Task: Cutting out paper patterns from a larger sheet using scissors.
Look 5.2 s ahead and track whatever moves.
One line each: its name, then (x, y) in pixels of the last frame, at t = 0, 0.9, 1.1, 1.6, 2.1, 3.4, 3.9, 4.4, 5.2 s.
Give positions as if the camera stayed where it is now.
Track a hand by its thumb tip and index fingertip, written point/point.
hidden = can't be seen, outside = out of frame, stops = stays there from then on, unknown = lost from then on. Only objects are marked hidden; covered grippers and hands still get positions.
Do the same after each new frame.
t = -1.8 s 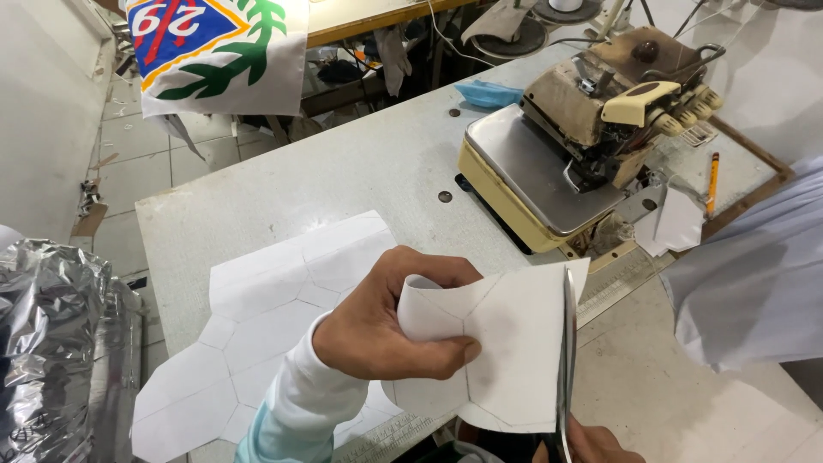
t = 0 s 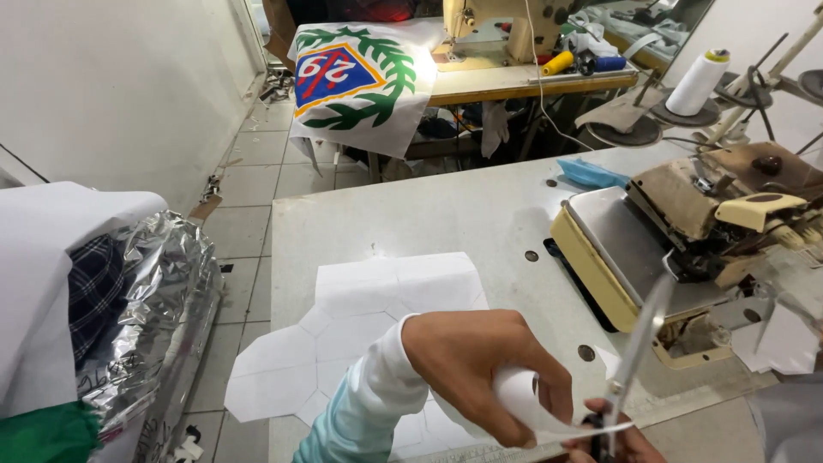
metal scissors with black handles: hidden (543, 335) (543, 337) (542, 338) (539, 337) hidden hidden (543, 395) (540, 352)
small white paper pattern piece with pencil lines: (534, 405) (503, 406) (504, 408) (507, 410) (507, 410) (556, 381) (559, 347) (581, 313) (552, 207)
left hand: (524, 436)/(563, 419) (507, 453)/(544, 439) (509, 454)/(544, 441) (509, 455)/(549, 439) (506, 454)/(549, 440) (551, 408)/(570, 376) (558, 372)/(547, 342) (557, 341)/(550, 316) (516, 235)/(516, 208)

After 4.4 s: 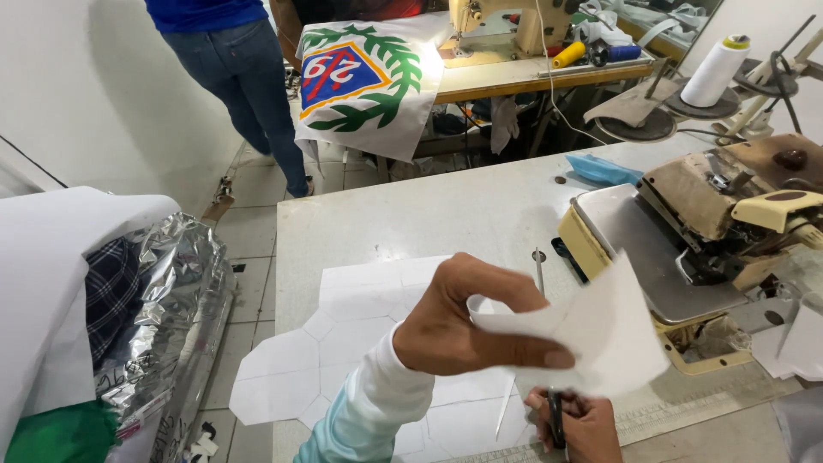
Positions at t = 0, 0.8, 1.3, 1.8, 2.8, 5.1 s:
metal scissors with black handles: (553, 401) (550, 358) (549, 360) (549, 366) (549, 359) hidden
small white paper pattern piece with pencil lines: (585, 332) (556, 213) (507, 216) (519, 233) (494, 208) (557, 240)
left hand: (558, 361)/(551, 334) (518, 243)/(519, 215) (486, 247)/(471, 200) (503, 246)/(499, 213) (467, 230)/(437, 205) (569, 285)/(557, 228)
right hand: (529, 395)/(537, 394) (532, 393)/(537, 353) stops

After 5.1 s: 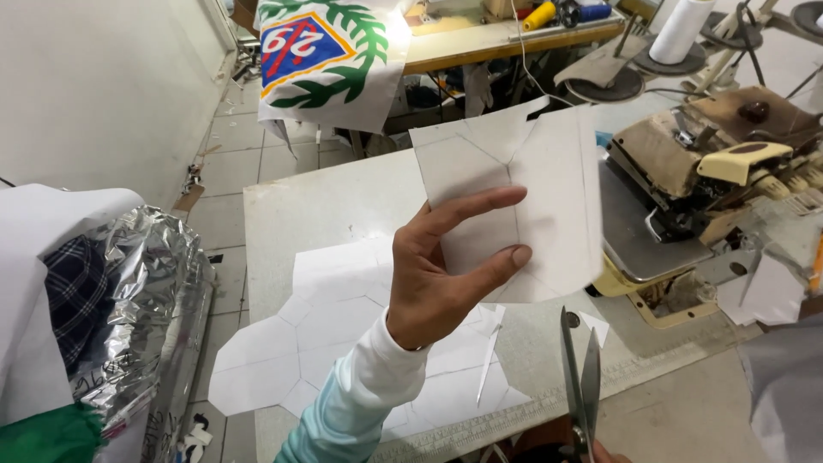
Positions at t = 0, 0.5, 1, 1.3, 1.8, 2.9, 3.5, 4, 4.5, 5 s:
metal scissors with black handles: hidden (569, 415) (563, 419) (561, 415) (566, 411) (565, 431) (564, 437) stops
small white paper pattern piece with pencil lines: (514, 206) (520, 203) (531, 214) (536, 221) (535, 224) (543, 224) (544, 229) (547, 227) (554, 236) (553, 238)
left hand: (528, 251)/(513, 194) (537, 268)/(521, 191) (542, 286)/(536, 203) (545, 295)/(548, 211) (553, 301)/(553, 217) (559, 311)/(554, 222) (561, 314)/(556, 228) (560, 318)/(557, 227) (566, 326)/(568, 236) (567, 325)/(568, 236)

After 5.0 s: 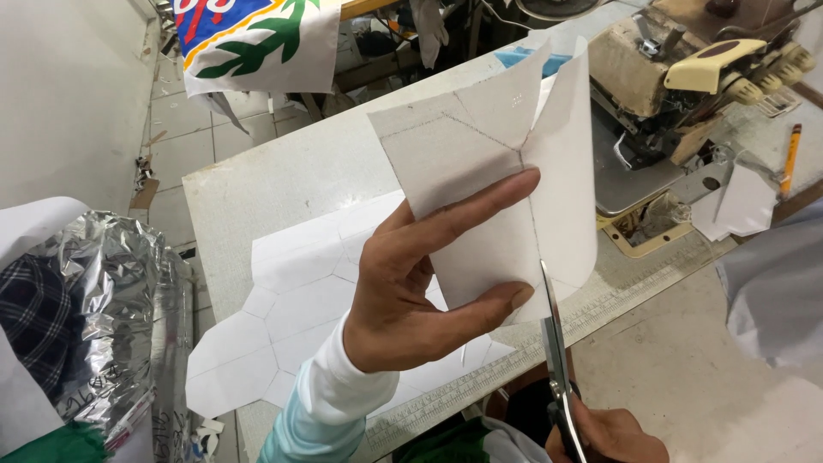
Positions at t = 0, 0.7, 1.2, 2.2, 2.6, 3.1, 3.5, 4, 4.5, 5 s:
metal scissors with black handles: (558, 378) (563, 372) (561, 373) (566, 373) (569, 370) (568, 370) (569, 371) (573, 363) (571, 361) (578, 360)
small white paper pattern piece with pencil lines: (502, 190) (516, 200) (515, 201) (528, 219) (533, 230) (540, 235) (536, 238) (546, 238) (526, 236) (540, 247)
left hand: (528, 287)/(517, 186) (541, 297)/(533, 197) (539, 299)/(532, 196) (553, 311)/(542, 200) (556, 314)/(550, 203) (562, 319)/(554, 205) (564, 322)/(555, 205) (568, 328)/(563, 206) (565, 326)/(532, 182) (571, 335)/(549, 189)
right hand: outside/(555, 387) (569, 399)/(563, 455) outside/(560, 377) (566, 392)/outside outside/(583, 388) (573, 381)/outside (565, 450)/(572, 386) outside/(583, 381) outside/(580, 379) outside/(585, 380)

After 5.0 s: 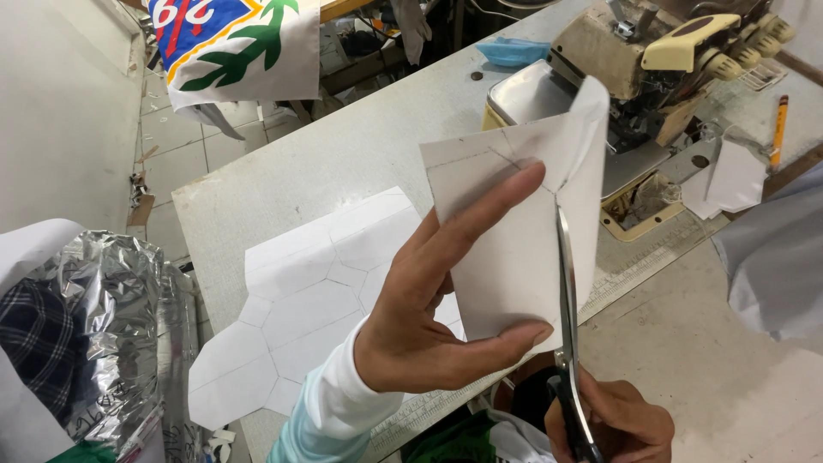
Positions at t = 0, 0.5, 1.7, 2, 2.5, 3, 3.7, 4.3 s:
metal scissors with black handles: (568, 347) (567, 347) (554, 324) (526, 300) (533, 316) (549, 354) (561, 350) (564, 349)
small white paper pattern piece with pencil lines: (512, 238) (507, 237) (442, 188) (416, 204) (439, 231) (459, 254) (492, 263) (495, 265)
left hand: (549, 324)/(516, 179) (551, 328)/(522, 180) (498, 281)/(425, 125) (454, 236)/(430, 153) (446, 231)/(429, 187) (466, 255)/(453, 215) (500, 267)/(489, 232) (504, 268)/(491, 236)
right hand: outside/(576, 367) (562, 453)/(573, 362) (546, 420)/(568, 333) (510, 351)/(533, 280) (527, 379)/(539, 309) (554, 428)/(553, 358) (570, 445)/(571, 359) (564, 448)/(571, 364)

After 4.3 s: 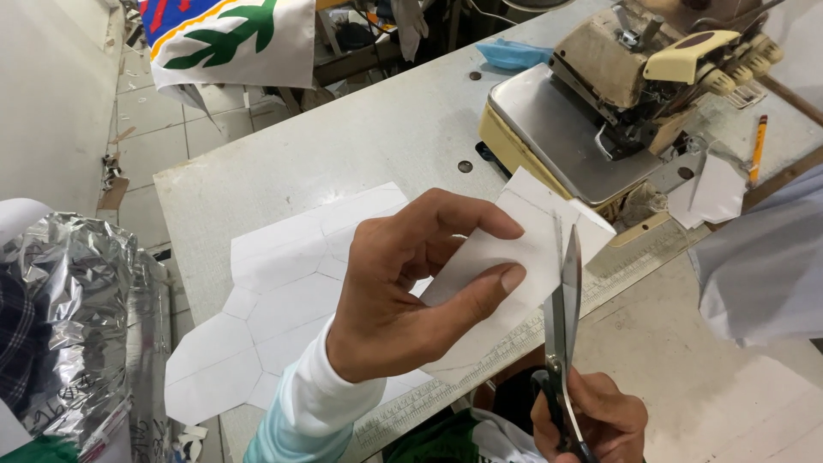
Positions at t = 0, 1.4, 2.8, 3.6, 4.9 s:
metal scissors with black handles: (563, 354) (563, 355) (546, 342) (535, 355) (541, 371)
small white paper pattern piece with pencil lines: (512, 268) (507, 270) (478, 241) (493, 253) (500, 258)
left hand: (520, 271)/(509, 238) (521, 276)/(510, 241) (480, 248)/(479, 198) (486, 245)/(494, 197) (499, 259)/(507, 222)
right hand: (561, 452)/(570, 369) (550, 454)/(570, 370) (527, 435)/(556, 346) (502, 436)/(507, 370) (550, 388)/(499, 429)

